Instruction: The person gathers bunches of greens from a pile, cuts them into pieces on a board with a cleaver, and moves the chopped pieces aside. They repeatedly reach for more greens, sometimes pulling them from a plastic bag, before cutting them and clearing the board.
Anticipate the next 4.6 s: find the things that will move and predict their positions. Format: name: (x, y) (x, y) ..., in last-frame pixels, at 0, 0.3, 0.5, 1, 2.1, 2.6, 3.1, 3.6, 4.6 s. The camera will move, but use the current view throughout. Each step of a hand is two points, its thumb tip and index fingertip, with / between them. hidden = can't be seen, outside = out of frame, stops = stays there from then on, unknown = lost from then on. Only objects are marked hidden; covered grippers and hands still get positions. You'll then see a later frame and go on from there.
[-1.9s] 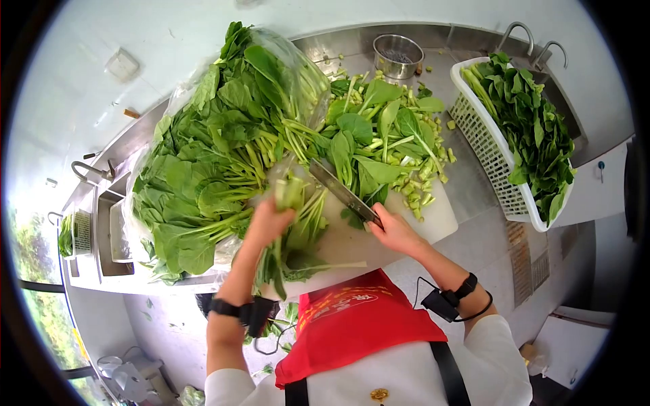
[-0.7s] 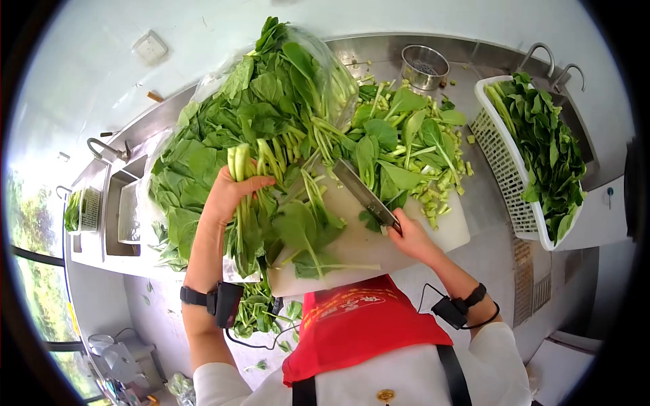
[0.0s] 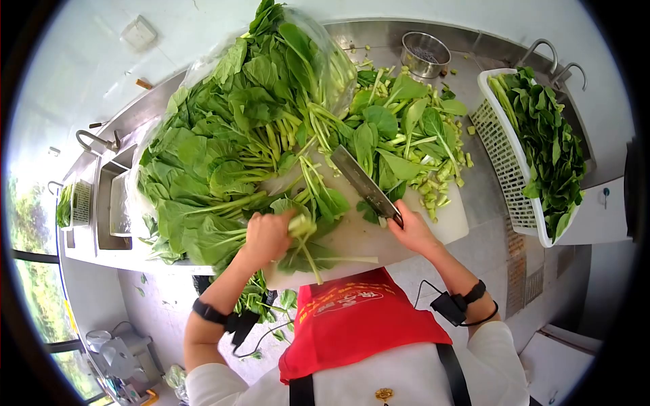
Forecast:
cleaver with wooden handle: (366, 186) (366, 185) (366, 186) (367, 185) (373, 186) (363, 187) (305, 239) (379, 175) (351, 178)
handful of leafy stalks: (289, 231) (301, 215) (298, 217) (300, 221) (162, 283) (154, 239) stops
small bunch of leafy stalks: hidden hidden hidden hidden (201, 222) (201, 222) (192, 217) (299, 234) (253, 208)
left hand: (291, 232)/(293, 213) (298, 211)/(288, 205) (301, 195)/(293, 191) (303, 206)/(299, 196) (126, 291)/(127, 282) (149, 221)/(144, 210) (214, 213)/(212, 194) (327, 227)/(320, 212) (258, 191)/(250, 178)
right hand: (391, 221)/(395, 211) (389, 223)/(394, 214) (389, 221)/(395, 213) (391, 222)/(396, 213) (394, 219)/(396, 208) (383, 220)/(388, 213) (346, 260)/(347, 251) (409, 215)/(413, 206) (378, 213)/(384, 202)

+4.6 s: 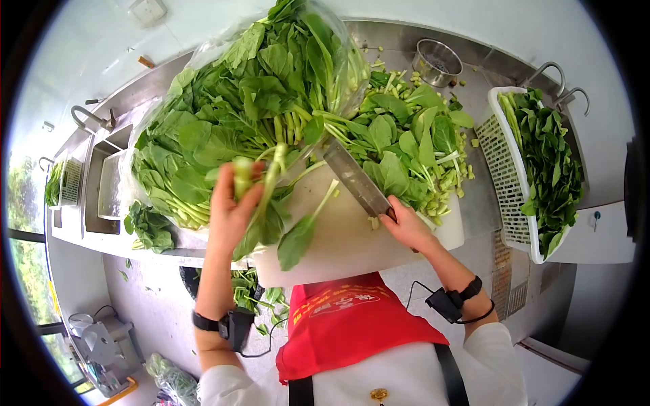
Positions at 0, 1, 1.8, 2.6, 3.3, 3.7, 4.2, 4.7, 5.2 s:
cleaver with wooden handle: (359, 181) (368, 186) (463, 132) (471, 128) (409, 133) (409, 142) (388, 163) stops
small bunch of leafy stalks: (256, 203) (143, 243) (148, 230) stops
heap of chopped stems and loose leaves: (411, 140) (411, 140) (413, 144) (424, 119) (418, 114) (417, 112) (420, 117) stops
left hand: (268, 187)/(261, 173) (99, 221)/(103, 220) (386, 196)/(352, 172) (419, 108)/(400, 94) (252, 229)/(254, 223) (190, 202)/(172, 214) (192, 192)/(177, 201) (178, 189)/(172, 194) (172, 195)/(168, 195)
right hand: (383, 217)/(389, 208) (384, 218)/(390, 214) (470, 164)/(475, 154) (477, 147)/(481, 134) (429, 157)/(429, 145) (419, 172)/(422, 155) (337, 208)/(332, 188) (197, 193)/(225, 164) (210, 186)/(229, 148)

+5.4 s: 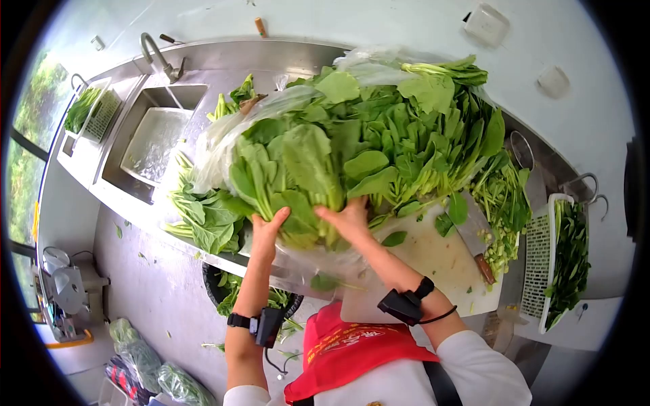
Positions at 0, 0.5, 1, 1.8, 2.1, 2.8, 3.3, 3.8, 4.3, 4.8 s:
large bunch of thick-stemmed greens: (295, 185) (291, 188) (261, 184) (336, 279) (451, 291) (465, 267) (454, 273) (470, 258) (461, 275) (453, 282)
left hand: (286, 209)/(267, 198) (277, 217)/(262, 203) (252, 220)/(261, 213) (279, 319)/(279, 283) (410, 322)/(397, 294) (452, 285)/(448, 292) (455, 281)/(451, 285) (466, 312)/(457, 309) (462, 264)/(445, 213) (434, 280)/(418, 225)
right hand: (312, 214)/(343, 185) (310, 222)/(331, 186) (290, 239)/(309, 190) (384, 332)/(350, 252) (469, 302)/(439, 252) (469, 251)/(465, 224) (450, 242)/(443, 233) (455, 299)/(452, 289) (452, 298)/(439, 291) (457, 284)/(450, 269)

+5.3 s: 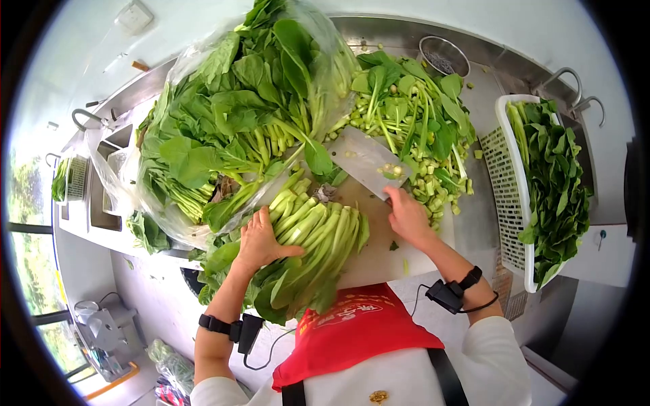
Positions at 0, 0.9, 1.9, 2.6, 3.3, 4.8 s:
cleaver with wooden handle: (373, 167) (307, 210) (334, 213) (364, 188) (393, 187) (393, 187)
large bunch of thick-stemmed greens: (295, 249) (297, 255) (299, 258) (297, 257) (297, 265) (117, 248)
left hand: (303, 254)/(262, 207) (301, 249)/(269, 213) (301, 247)/(267, 212) (294, 251)/(258, 209) (279, 259)/(276, 227) (97, 279)/(101, 266)
right hand: (393, 213)/(391, 190) (355, 248)/(357, 235) (373, 242)/(373, 234) (407, 222)/(405, 205) (337, 258)/(333, 254) (80, 261)/(78, 225)

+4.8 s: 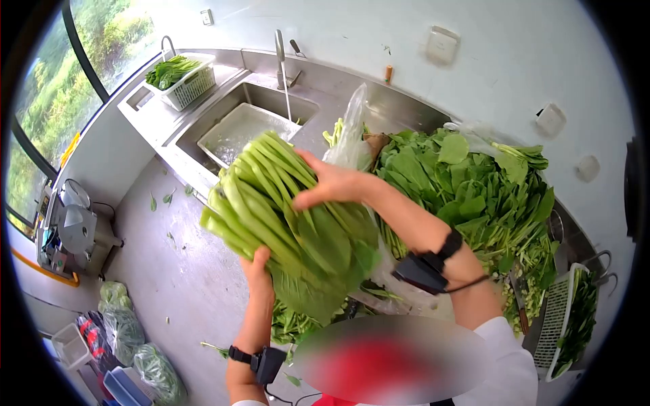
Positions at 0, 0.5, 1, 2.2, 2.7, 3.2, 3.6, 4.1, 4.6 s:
large bunch of thick-stemmed greens: (289, 223) (303, 199) (304, 186) (295, 195) stops
bunch of thin-stemmed greens: hidden (401, 200) (401, 200) (404, 196) (412, 189) (409, 197) (398, 196) (405, 205) (400, 205)
left hand: (265, 248)/(254, 227) (307, 206)/(268, 214) (289, 192)/(268, 195) (406, 227)/(378, 220) (413, 224)/(388, 215) (400, 226)/(385, 220) (399, 210)/(386, 212) (393, 221)/(369, 224) (379, 215)/(383, 219)
right hand: (295, 210)/(293, 153) (308, 195)/(312, 164) (396, 268)/(389, 261) (421, 213)/(442, 193) (424, 210)/(444, 189) (411, 222)/(428, 202) (401, 226)/(427, 202) (414, 235)/(443, 212) (406, 237)/(432, 215)

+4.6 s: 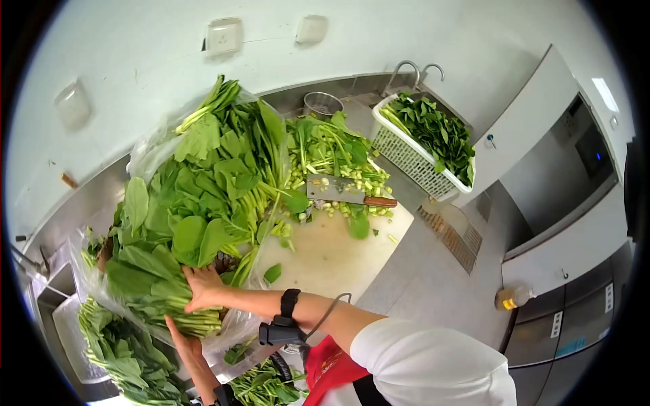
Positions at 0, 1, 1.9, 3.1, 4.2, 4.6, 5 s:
cleaver with wooden handle: (345, 192) (345, 192) (345, 192) (345, 192) (357, 214) (325, 223) (332, 200)
bunch of thin-stemmed greens: (162, 289) (248, 389) (321, 243) (317, 263) (318, 263) (317, 258) (327, 258)
heap of chopped stems and loose leaves: (333, 157) (333, 157) (333, 157) (333, 157) (333, 157) (333, 157) (354, 166)
left hand: (163, 316)/(173, 306) (270, 363)/(247, 334) (349, 256)/(353, 267) (357, 254)/(314, 235) (343, 252)/(307, 237) (340, 254)/(306, 235) (345, 255)/(310, 232)
right hand: (191, 312)/(188, 265) (316, 354)/(279, 325) (343, 219)/(324, 198) (357, 244)/(351, 250) (394, 215)/(393, 210) (365, 228)/(363, 224) (367, 207)/(366, 203)

